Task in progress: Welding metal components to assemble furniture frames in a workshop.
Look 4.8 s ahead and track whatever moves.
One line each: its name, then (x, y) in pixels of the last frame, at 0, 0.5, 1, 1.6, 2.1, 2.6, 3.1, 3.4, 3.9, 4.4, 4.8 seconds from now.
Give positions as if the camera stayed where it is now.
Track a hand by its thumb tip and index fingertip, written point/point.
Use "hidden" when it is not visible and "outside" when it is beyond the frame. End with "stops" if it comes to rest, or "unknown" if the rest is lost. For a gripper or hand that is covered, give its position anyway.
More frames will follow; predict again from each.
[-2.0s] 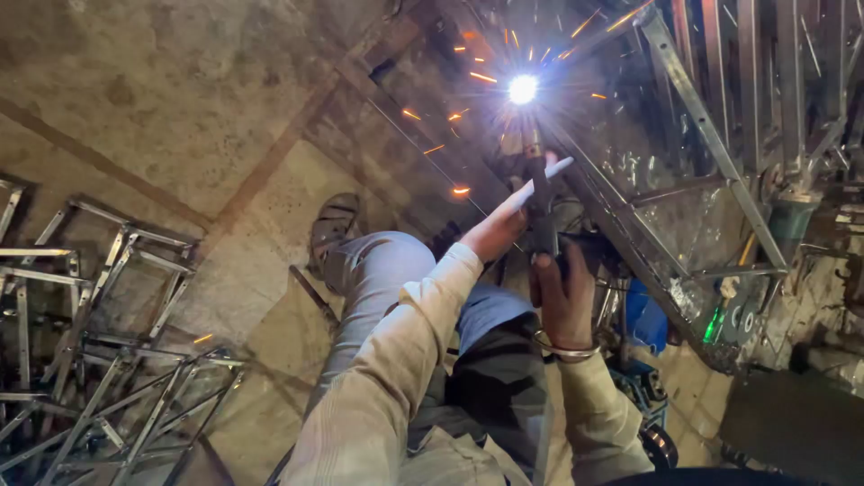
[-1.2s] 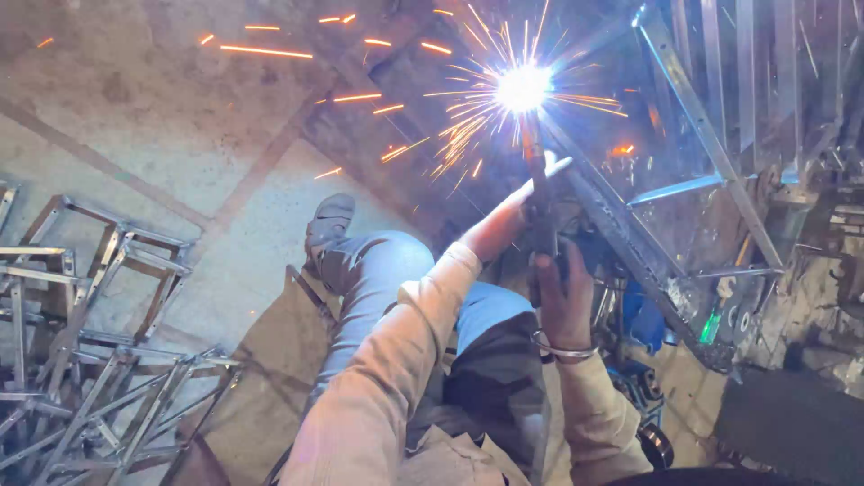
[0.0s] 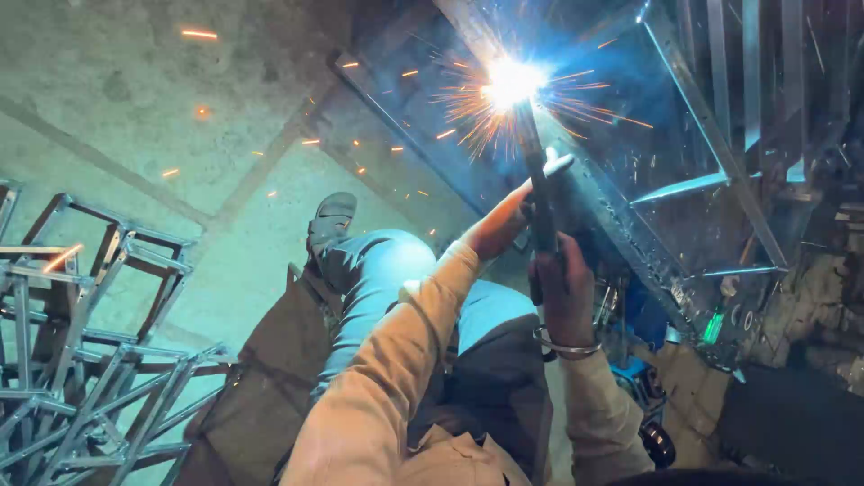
welding torch: (540, 196) (532, 195) (535, 201) (535, 194) (573, 249) (582, 324) (557, 321) (568, 320) (563, 303) (561, 295) (572, 294)
rectangular steel frame with crossbar: (671, 185) (671, 185) (671, 185) (671, 185) (671, 185) (671, 185) (671, 185) (688, 169) outside (783, 368) (789, 376)
left hand: (545, 207)/(561, 167) (514, 210)/(556, 160) (515, 212)/(548, 163) (518, 201)/(550, 162) (494, 199)/(487, 173) (509, 215)/(464, 182) outside outside (760, 234)/(674, 272) (721, 401)/(642, 400) (727, 410)/(646, 406)
right hand: (543, 249)/(537, 237) (537, 250)/(530, 239) (536, 253)/(531, 240) (534, 246)/(532, 232) (575, 302)/(568, 297) (574, 356)/(559, 352) (551, 357)/(532, 356) (557, 357)/(541, 349) (555, 334)/(535, 325) (557, 319)/(543, 313) (568, 316)/(551, 311)

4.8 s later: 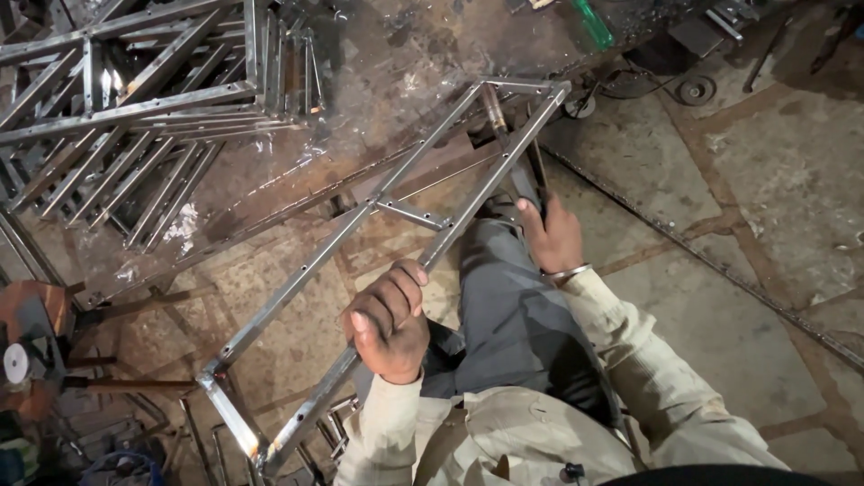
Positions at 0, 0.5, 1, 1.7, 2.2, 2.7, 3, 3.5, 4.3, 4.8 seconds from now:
welding torch: (518, 175) (522, 174) (522, 168) (523, 167) (516, 175) (521, 181) (510, 179) (489, 169) (489, 161) (488, 158)
rectangular steel frame with crossbar: (410, 213) (411, 215) (409, 216) (417, 211) (359, 38) outside (295, 68) (349, 195) (357, 212) (358, 211)
left hand: (356, 318)/(384, 332) (354, 322)/(383, 335) (349, 323)/(381, 337) (351, 323)/(383, 336) outside/(281, 30) outside (151, 105)/(206, 135) (198, 238)/(248, 252) (215, 261)/(262, 276) (216, 262)/(260, 276)
right hand: (521, 202)/(538, 196) (522, 199)/(536, 190) (524, 196)/(535, 192) (526, 195)/(539, 186) (534, 211)/(541, 224) (543, 216)/(543, 215) (532, 208)/(536, 214) (506, 206)/(524, 200) (499, 191)/(516, 186) (497, 189)/(514, 178)

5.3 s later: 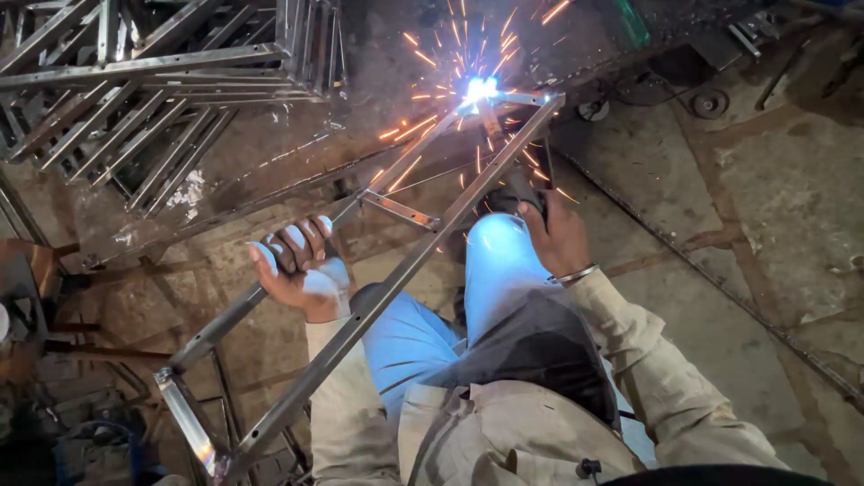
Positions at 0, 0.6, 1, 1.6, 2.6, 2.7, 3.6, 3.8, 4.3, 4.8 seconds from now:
welding torch: (514, 173) (521, 175) (522, 174) (550, 199) (555, 203) (560, 204) (550, 202) (538, 197) (534, 190) (540, 195)
rectangular steel frame with crossbar: (401, 211) (403, 206) (392, 203) (377, 135) (382, 122) (378, 123) (226, 47) (335, 172) (354, 208) (373, 200)
left hand: (247, 252)/(285, 268) (250, 244)/(288, 264) (248, 237)/(288, 260) (319, 201)/(338, 209) (493, 93)/(471, 84) (484, 91)/(467, 80) outside (160, 145)/(209, 168) (192, 212)/(242, 224) (213, 282)/(242, 218)
right hand: (523, 205)/(540, 193) (526, 205)/(541, 197) (531, 206)/(545, 191) (560, 235)/(560, 229) (567, 240)/(561, 241) (572, 241)/(572, 235) (562, 229)/(559, 228) (553, 225)/(555, 239) (552, 226)/(549, 234) (559, 234)/(558, 231)

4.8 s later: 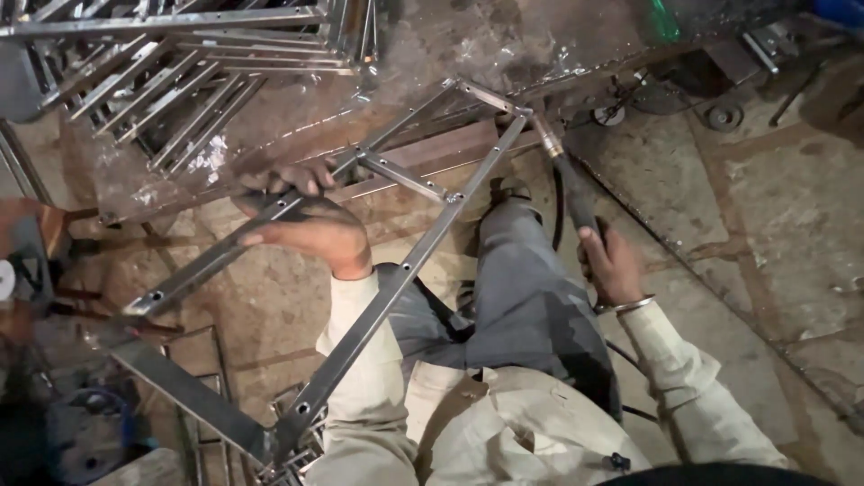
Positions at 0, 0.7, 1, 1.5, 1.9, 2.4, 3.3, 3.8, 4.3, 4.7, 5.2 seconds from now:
welding torch: (570, 186) (534, 210) (517, 177) (517, 167) (516, 167) (518, 169) (516, 165) (514, 164) (514, 163) (512, 158) (521, 185)
rectangular steel frame with crossbar: (404, 177) (401, 195) (403, 202) (401, 205) (400, 207) (397, 203) (393, 199) (395, 197) (394, 197) (391, 195) (384, 18)
left hand: (237, 248)/(268, 185) (241, 267)/(295, 236) (248, 284)/(299, 247) (245, 286)/(295, 250) (242, 289)/(297, 254) (239, 280)/(290, 249) (231, 275)/(285, 247) (229, 275)/(286, 244) (230, 276)/(287, 244) (231, 272)/(290, 243) outside
right hand: (586, 228)/(584, 225) (553, 247)/(565, 230) (528, 211)/(551, 199) (527, 199)/(546, 193) (526, 196)/(547, 195) (528, 205)/(542, 195) (524, 192)/(531, 188) (525, 193)/(531, 190) (523, 194)/(533, 189) (522, 192)/(531, 187) (534, 216)/(538, 208)

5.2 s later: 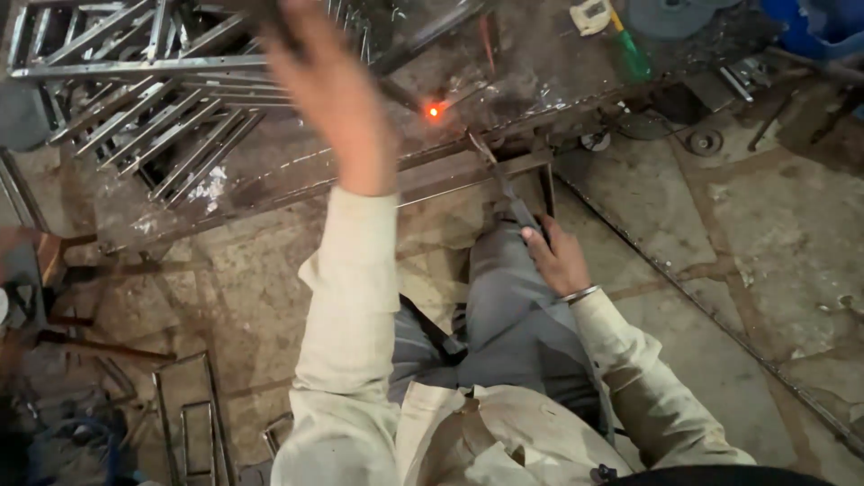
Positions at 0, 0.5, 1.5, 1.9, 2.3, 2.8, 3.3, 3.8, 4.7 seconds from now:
welding torch: (513, 200) (535, 189) (521, 169) (520, 166) (517, 167) (514, 168) (515, 194) (560, 237) hidden
rectangular steel frame with crossbar: (385, 40) (630, 154) (635, 175) (637, 173) (635, 169) (630, 167) (602, 142) (136, 329) outside
left hand: (293, 9)/outside (747, 253)/(737, 227) (727, 276)/(739, 271) (731, 271)/(740, 265) (731, 265)/(740, 264) (731, 265)/(742, 256) (687, 218)/(710, 186) (22, 330)/outside outside
right hand: (527, 230)/(530, 221) (539, 219)/(554, 211) (519, 197)/(536, 186) (523, 195)/(545, 176) (520, 197)/(538, 184) (519, 199)/(535, 185) (523, 226)/(532, 213) (558, 265)/(566, 285) (497, 310)/(506, 329)

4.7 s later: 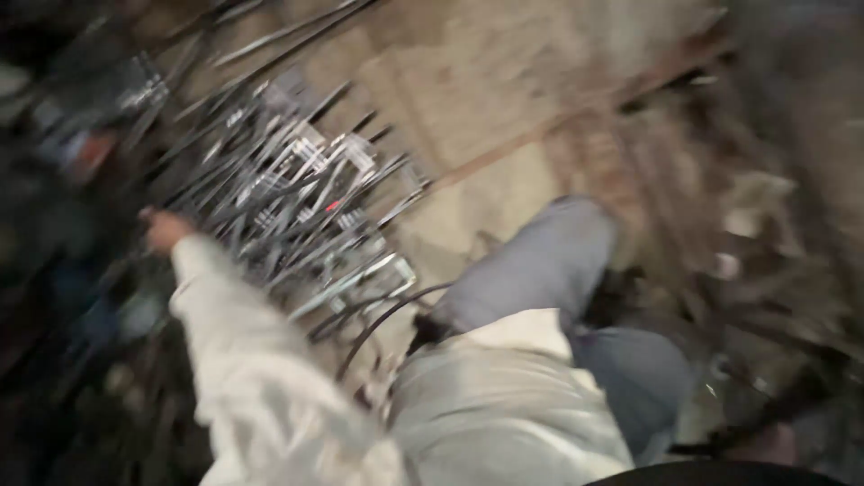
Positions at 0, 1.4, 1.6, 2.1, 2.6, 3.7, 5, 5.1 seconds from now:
left hand: (138, 204)/(150, 215) outside outside outside outside outside outside outside
right hand: (744, 358)/(716, 372) (855, 399)/(815, 396) outside/(833, 397) outside/(863, 424) outside outside/(863, 436) outside outside

